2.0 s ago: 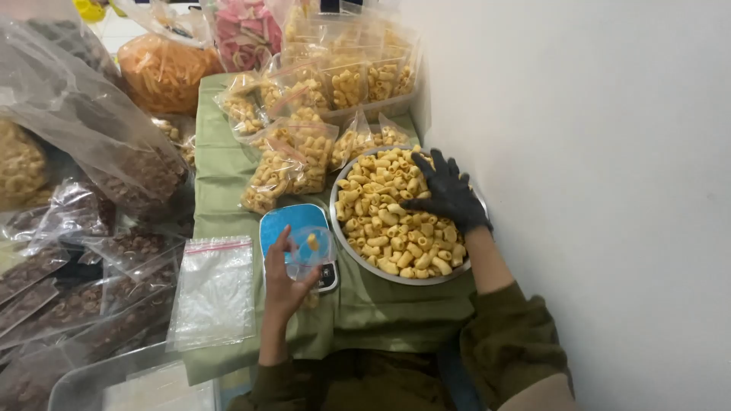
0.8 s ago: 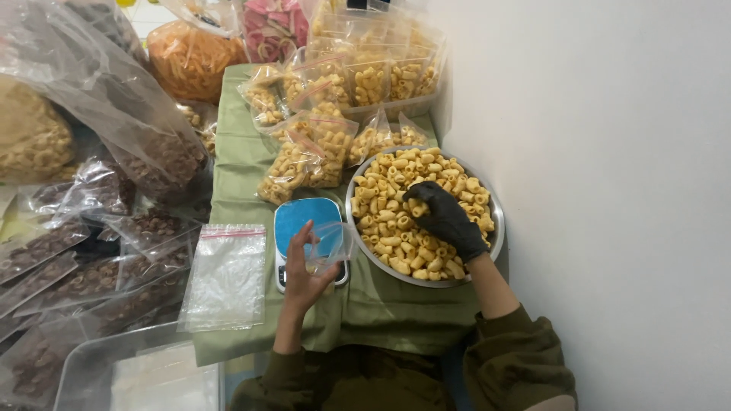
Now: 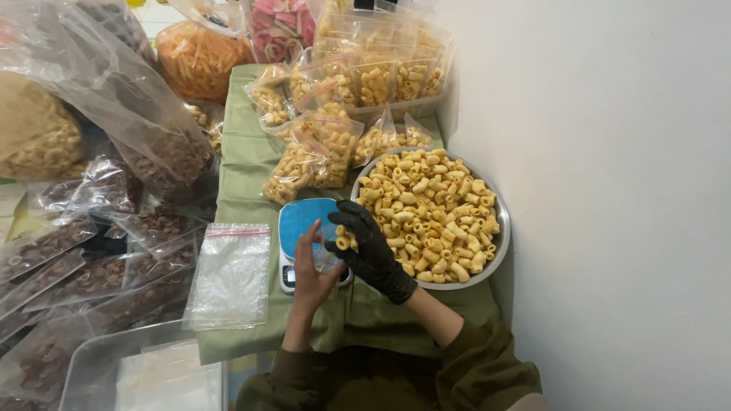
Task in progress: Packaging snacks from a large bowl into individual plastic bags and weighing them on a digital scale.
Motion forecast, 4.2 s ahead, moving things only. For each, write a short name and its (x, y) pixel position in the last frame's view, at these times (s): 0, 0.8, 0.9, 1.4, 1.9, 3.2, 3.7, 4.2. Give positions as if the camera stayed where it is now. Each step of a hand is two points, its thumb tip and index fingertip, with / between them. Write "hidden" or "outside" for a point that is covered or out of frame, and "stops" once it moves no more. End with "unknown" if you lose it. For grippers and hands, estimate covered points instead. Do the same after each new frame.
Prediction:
small clear zip bag of snacks: (327, 256) (318, 257) (318, 258) (320, 260) (326, 246) (336, 253) (325, 263) (324, 273)
handful of yellow tube snacks: hidden hidden hidden hidden (383, 231) (366, 227) (334, 238) hidden
left hand: (347, 257)/(318, 221) (328, 250)/(313, 223) (334, 251)/(314, 224) (336, 254)/(317, 229) (330, 249)/(307, 222) (327, 251)/(326, 247) (317, 249)/(314, 249) (322, 257)/(314, 258)
right hand: (326, 244)/(329, 215) (324, 255)/(312, 236) (323, 259)/(312, 233) (318, 275)/(307, 238) (373, 228)/(370, 205) (346, 232)/(345, 210) (323, 244)/(327, 209) (312, 231)/(320, 221)

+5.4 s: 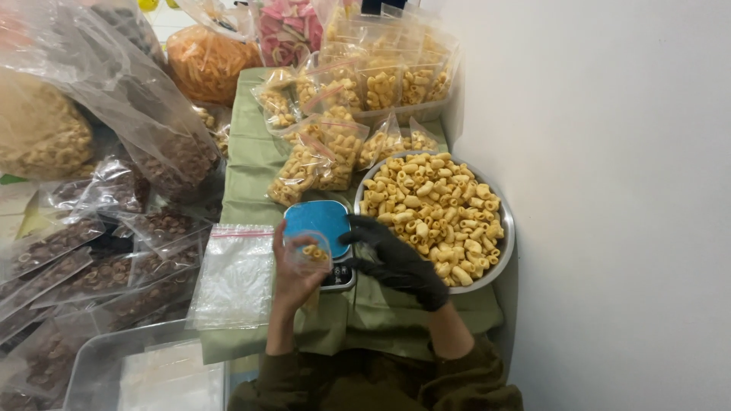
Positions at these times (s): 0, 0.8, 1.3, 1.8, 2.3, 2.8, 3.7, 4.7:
small clear zip bag of snacks: (310, 255) (343, 255) (349, 254) (333, 261) (332, 251) (320, 256) (315, 261) (327, 245)
left hand: (332, 270)/(276, 220) (358, 271)/(317, 218) (362, 268)/(324, 220) (354, 270)/(312, 223) (344, 264)/(293, 222) (337, 264)/(285, 243) (332, 271)/(278, 240) (310, 234)/(313, 225)
right hand: (346, 264)/(343, 244) (402, 254)/(390, 217) (405, 230)/(402, 218) (330, 250)/(321, 231) (368, 221)/(363, 212) (394, 303)/(379, 282) (326, 273)/(317, 246) (335, 250)/(333, 241)

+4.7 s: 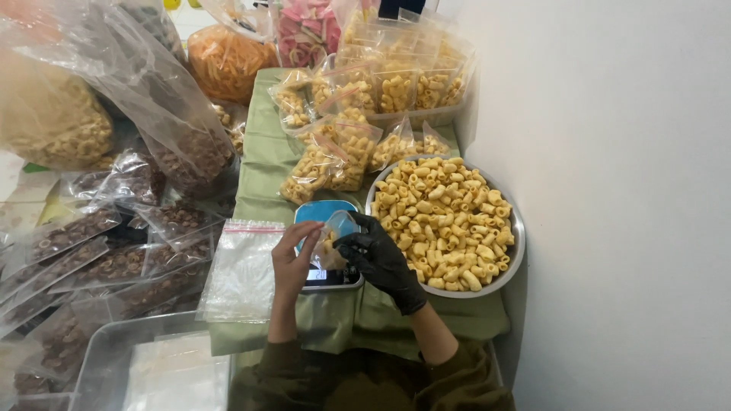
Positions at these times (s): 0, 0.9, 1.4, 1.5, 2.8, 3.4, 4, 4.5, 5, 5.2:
small clear zip bag of snacks: (335, 243) (339, 248) (342, 250) (342, 250) (332, 249) (333, 250) (332, 255) (328, 249) (308, 219) (312, 220)
handful of yellow tube snacks: hidden hidden hidden hidden hidden (412, 222) (339, 242) hidden hidden hidden
left hand: (318, 232)/(321, 223) (345, 253)/(330, 224) (347, 259)/(335, 235) (347, 261)/(335, 235) (342, 261)/(324, 231) (342, 264)/(325, 234) (341, 267)/(322, 237) (340, 262)/(319, 235) (329, 237)/(284, 201) (303, 234)/(292, 211)
right hand: (343, 249)/(340, 240) (387, 241)/(374, 189) (403, 228)/(397, 212) (407, 229)/(402, 216) (394, 246)/(396, 216) (415, 230)/(409, 215) (333, 253)/(324, 227) (326, 240)/(318, 226) (334, 206)/(332, 204) (338, 206)/(332, 195)

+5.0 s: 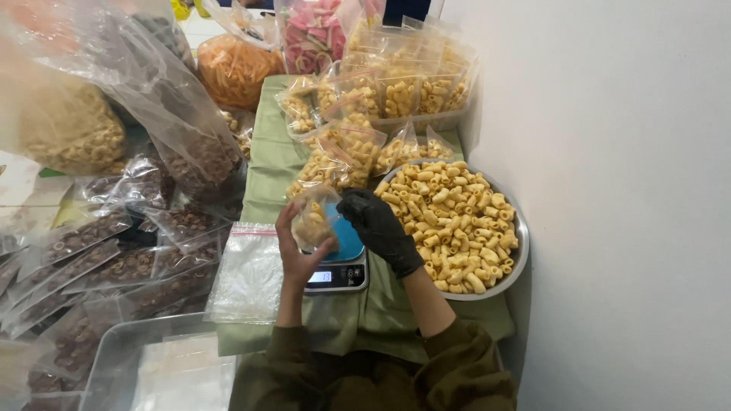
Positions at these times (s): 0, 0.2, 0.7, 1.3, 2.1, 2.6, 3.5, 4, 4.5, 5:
small clear zip bag of snacks: (314, 221) (318, 223) (324, 219) (325, 213) (325, 223) (330, 221) stops
left hand: (335, 239)/(290, 204) (310, 237)/(298, 215) (322, 248)/(302, 219) (311, 243)/(305, 226) (308, 247)/(304, 231) (313, 241)/(309, 233) (311, 242)/(305, 229) (317, 244)/(306, 229) (317, 241)/(308, 231) (312, 241)/(308, 234)
right hand: (340, 209)/(337, 207) (343, 209)/(338, 199) (350, 198)/(337, 172) (339, 225)/(353, 198) (353, 239)/(351, 224) (344, 232)/(350, 216) (342, 234)/(350, 230) (340, 230)/(348, 225) stops

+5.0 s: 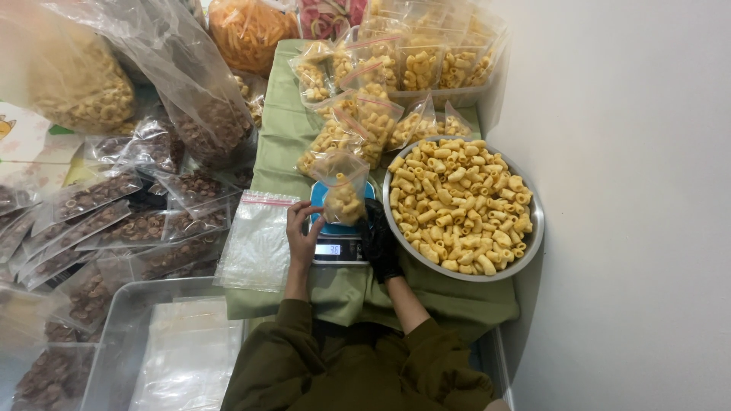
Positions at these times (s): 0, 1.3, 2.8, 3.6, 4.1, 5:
small clear zip bag of snacks: (343, 192) (341, 197) (341, 197) (324, 213) (367, 234) (378, 236)
left hand: (324, 216)/(320, 209) (322, 217)/(319, 211) (324, 218)/(321, 209) (355, 233)/(325, 196) (352, 260)/(358, 217) (366, 268)/(372, 223)
right hand: (355, 211)/(366, 199) (356, 211)/(366, 202) (353, 212)/(364, 203) (368, 258)/(369, 229) (455, 268)/(461, 214) (412, 222)/(409, 198)

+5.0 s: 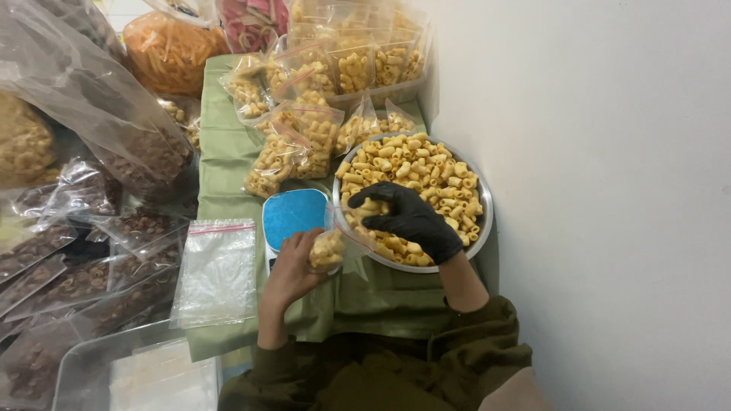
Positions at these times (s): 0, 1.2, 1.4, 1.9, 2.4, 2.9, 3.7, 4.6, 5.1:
small clear zip bag of snacks: (332, 243) (333, 241) (332, 240) (333, 240) (299, 223) (288, 207) (290, 214) (294, 216) (289, 208)
handful of yellow tube snacks: (371, 209) (356, 204) (354, 209) (345, 219) hidden hidden hidden hidden hidden
left hand: (325, 278)/(323, 231) (319, 273)/(321, 231) (320, 271)/(321, 232) (320, 272)/(321, 232) (319, 248)/(286, 223) (316, 234)/(276, 209) (299, 243)/(262, 205) (278, 208)/(277, 202) (274, 242)/(271, 238)
right hand: (356, 225)/(349, 201) (339, 220)/(342, 191) (337, 222)/(333, 194) (350, 220)/(329, 199) (331, 226)/(324, 190) (307, 210)/(300, 190) (304, 205)/(293, 179) (309, 206)/(318, 199) (305, 244)/(302, 227)

